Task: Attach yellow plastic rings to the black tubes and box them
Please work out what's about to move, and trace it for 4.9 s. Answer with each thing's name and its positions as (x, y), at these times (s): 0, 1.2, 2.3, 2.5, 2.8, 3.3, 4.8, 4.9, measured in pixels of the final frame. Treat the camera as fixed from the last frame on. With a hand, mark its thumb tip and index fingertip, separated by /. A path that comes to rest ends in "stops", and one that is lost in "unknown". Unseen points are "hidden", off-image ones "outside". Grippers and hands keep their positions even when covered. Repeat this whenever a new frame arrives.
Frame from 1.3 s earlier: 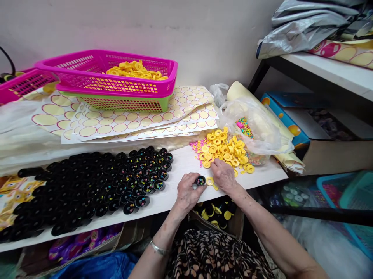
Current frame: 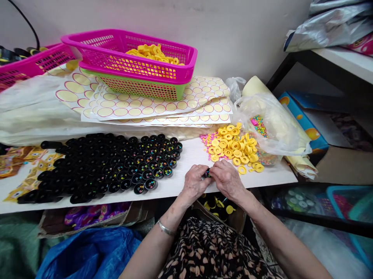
left hand: (211, 178)/(212, 171) (213, 179)/(210, 167) (214, 180)/(212, 168) (212, 182)/(211, 169) (209, 178)/(207, 170) (216, 187)/(217, 195) (210, 180)/(213, 173) (210, 179)/(213, 175)
right hand: (213, 172)/(211, 176) (220, 176)/(221, 175) (229, 164)/(226, 165) (226, 160)/(224, 163) (227, 164)/(224, 167) (216, 188)/(215, 193) (217, 174)/(213, 177) (216, 175)/(211, 177)

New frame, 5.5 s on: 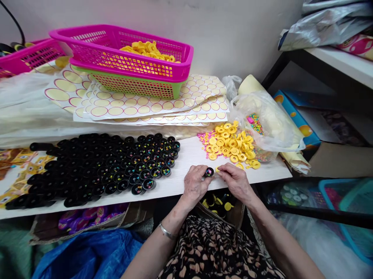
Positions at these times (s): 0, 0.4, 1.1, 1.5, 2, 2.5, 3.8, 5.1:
black tube: (209, 172) (209, 172) (210, 174) (211, 174) (211, 172) (213, 171) (229, 201) (226, 217)
yellow plastic ring with cap: (218, 170) (219, 169) (211, 171) (211, 173) (211, 172) (213, 169) (230, 200) (228, 214)
left hand: (213, 177)/(212, 170) (214, 178)/(211, 170) (208, 167)/(211, 169) (211, 168)/(214, 170) (212, 165)/(212, 167) (214, 165)/(211, 171) (234, 205)/(240, 198) (223, 217)/(234, 214)
right hand: (220, 172)/(217, 172) (221, 172)/(222, 172) (212, 174)/(211, 172) (216, 166)/(211, 171) (212, 163)/(210, 168) (208, 172)/(210, 170) (232, 206)/(225, 188) (224, 220)/(216, 202)

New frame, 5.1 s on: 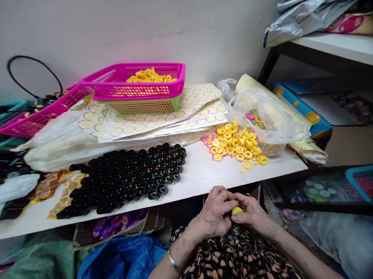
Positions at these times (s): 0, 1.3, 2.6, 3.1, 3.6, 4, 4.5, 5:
left hand: (231, 214)/(241, 210) (208, 175)/(205, 167) (211, 175)/(208, 169) stops
right hand: (233, 217)/(225, 201) (241, 167)/(239, 168) (219, 172)/(218, 175) (221, 173)/(219, 175) (222, 167)/(222, 171) (218, 168)/(215, 170) (211, 171)/(208, 174) (215, 162)/(214, 162)

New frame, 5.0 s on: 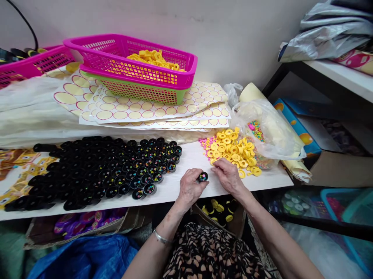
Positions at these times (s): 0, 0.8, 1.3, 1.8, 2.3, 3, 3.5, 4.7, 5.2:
black tube: (203, 177) (202, 177) (204, 176) (205, 178) (206, 177) (206, 178) (209, 178) (230, 199) (248, 218)
yellow plastic ring with cap: (213, 161) (217, 161) (208, 187) (205, 175) (205, 175) (205, 177) (208, 176) (226, 194) (243, 214)
left hand: (207, 181)/(205, 175) (205, 184)/(205, 170) (207, 183)/(208, 185) (197, 175)/(197, 175) (204, 171)/(205, 174) (207, 170)/(206, 172) (210, 171)/(206, 177) (232, 204)/(235, 192) (246, 217)/(253, 208)
right hand: (213, 168)/(211, 167) (219, 159)/(219, 157) (208, 186)/(206, 182) (206, 181)/(203, 174) (204, 179)/(203, 175) (206, 168)/(205, 174) (201, 180)/(204, 177) (242, 228)/(235, 190) (245, 227)/(237, 197)

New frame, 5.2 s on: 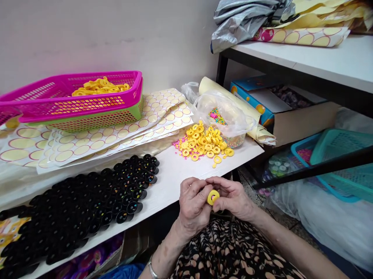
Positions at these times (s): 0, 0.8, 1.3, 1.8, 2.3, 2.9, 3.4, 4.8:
black tube: (212, 199) (208, 201) (205, 191) hidden hidden hidden hidden hidden
yellow plastic ring with cap: (213, 197) (210, 198) (203, 195) hidden hidden hidden hidden hidden
yellow plastic ring with cap: (217, 160) (217, 160) (217, 160) (217, 160) (217, 160) (217, 160) (217, 160) (208, 169)
left hand: (213, 199)/(216, 188) (214, 203)/(216, 197) (155, 164)/(157, 163) (155, 161)/(159, 161) (181, 173)/(187, 166) (187, 176)/(184, 169) (187, 175)/(185, 171) (181, 181)/(181, 177)
right hand: (213, 208)/(206, 184) (209, 208)/(200, 192) (204, 197)/(203, 192) (204, 163)/(203, 167) (199, 167)/(198, 170) (198, 166)/(199, 169) (187, 168)/(186, 171) (212, 170)/(211, 174)

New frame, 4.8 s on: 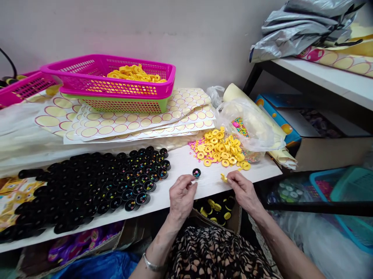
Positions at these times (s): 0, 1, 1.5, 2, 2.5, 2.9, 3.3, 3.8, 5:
black tube: (196, 173) (196, 175) (197, 176) (197, 177) (208, 191) (207, 198) (211, 204) (221, 210) hidden
yellow plastic ring with cap: (224, 177) (197, 172) (197, 174) (197, 174) (209, 188) (209, 197) (214, 202) (223, 207) (219, 204)
left hand: (198, 184)/(198, 179) (191, 170)/(194, 175) (196, 168)/(198, 172) (198, 171)/(199, 172) (212, 194)/(212, 186) (214, 204)/(215, 189) (218, 212)/(224, 200) (226, 217)/(230, 206) (199, 173)/(200, 168)
right hand: (230, 179)/(227, 183) (197, 177)/(197, 174) (199, 167)/(197, 172) (199, 166)/(197, 172) (208, 176)/(206, 183) (216, 177)/(203, 186) (216, 209)/(208, 195) (217, 214)/(211, 203) (219, 200)/(220, 200)

